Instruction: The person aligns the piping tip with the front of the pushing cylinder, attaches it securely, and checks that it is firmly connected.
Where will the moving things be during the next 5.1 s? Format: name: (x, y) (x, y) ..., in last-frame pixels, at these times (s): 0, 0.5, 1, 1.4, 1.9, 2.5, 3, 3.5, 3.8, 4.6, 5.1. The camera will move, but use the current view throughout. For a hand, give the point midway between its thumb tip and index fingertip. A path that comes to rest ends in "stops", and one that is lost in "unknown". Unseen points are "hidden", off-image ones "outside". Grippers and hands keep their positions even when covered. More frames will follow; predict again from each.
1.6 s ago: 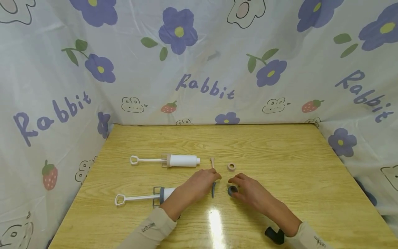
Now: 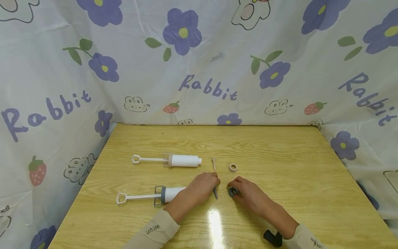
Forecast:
gray piping tip: (215, 191) (216, 191) (217, 187) (217, 186) (215, 185) (211, 184) (206, 184) (203, 184) (203, 184) (201, 187) (200, 187)
gray coupler ring: (233, 192) (234, 191) (234, 190) (234, 189) (234, 187) (234, 186) (231, 185) (230, 186) stops
left hand: (209, 187) (208, 185) (209, 183) (208, 184) (206, 183) (201, 182) (197, 184) (195, 184) (194, 185) stops
right hand: (225, 191) (226, 191) (228, 188) (227, 188) (226, 187) (225, 186) (223, 186) (221, 186) stops

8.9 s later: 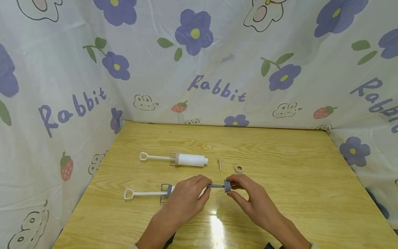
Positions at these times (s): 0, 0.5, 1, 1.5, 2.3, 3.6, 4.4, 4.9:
gray piping tip: (216, 186) (216, 186) (217, 186) (216, 186) (217, 186) (226, 185) stops
gray coupler ring: (228, 186) (225, 187) (224, 187) (223, 187) (221, 186) stops
right hand: (220, 186) (217, 187) (216, 187) (214, 187) stops

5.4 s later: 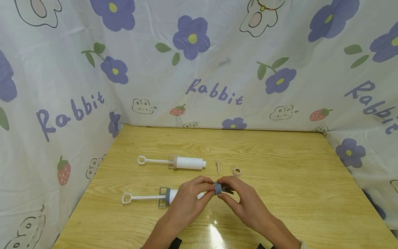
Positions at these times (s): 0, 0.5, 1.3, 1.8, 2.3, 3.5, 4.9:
left hand: (211, 191) (211, 191) (207, 188) (202, 187) (191, 186) (182, 190) (183, 193)

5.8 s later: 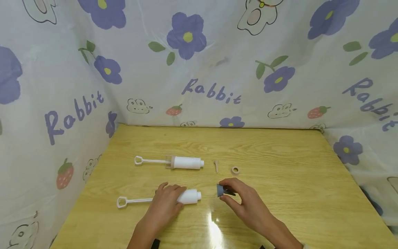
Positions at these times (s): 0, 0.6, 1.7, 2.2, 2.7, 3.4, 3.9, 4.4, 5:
large white piping syringe with gray collar: (171, 199) (174, 201) (176, 193) (177, 194) (178, 195) (178, 193) (181, 192) (184, 194) (186, 195)
left hand: (180, 196) (182, 198) (185, 192) (187, 192) (188, 192) (189, 190) (191, 190) (194, 191) (196, 193)

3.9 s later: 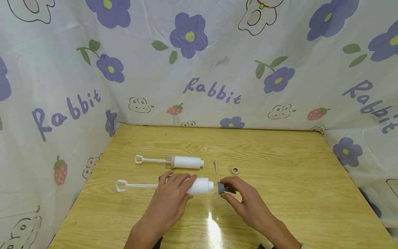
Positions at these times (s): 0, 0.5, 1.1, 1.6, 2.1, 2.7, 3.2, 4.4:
left hand: (189, 185) (192, 186) (193, 187) stops

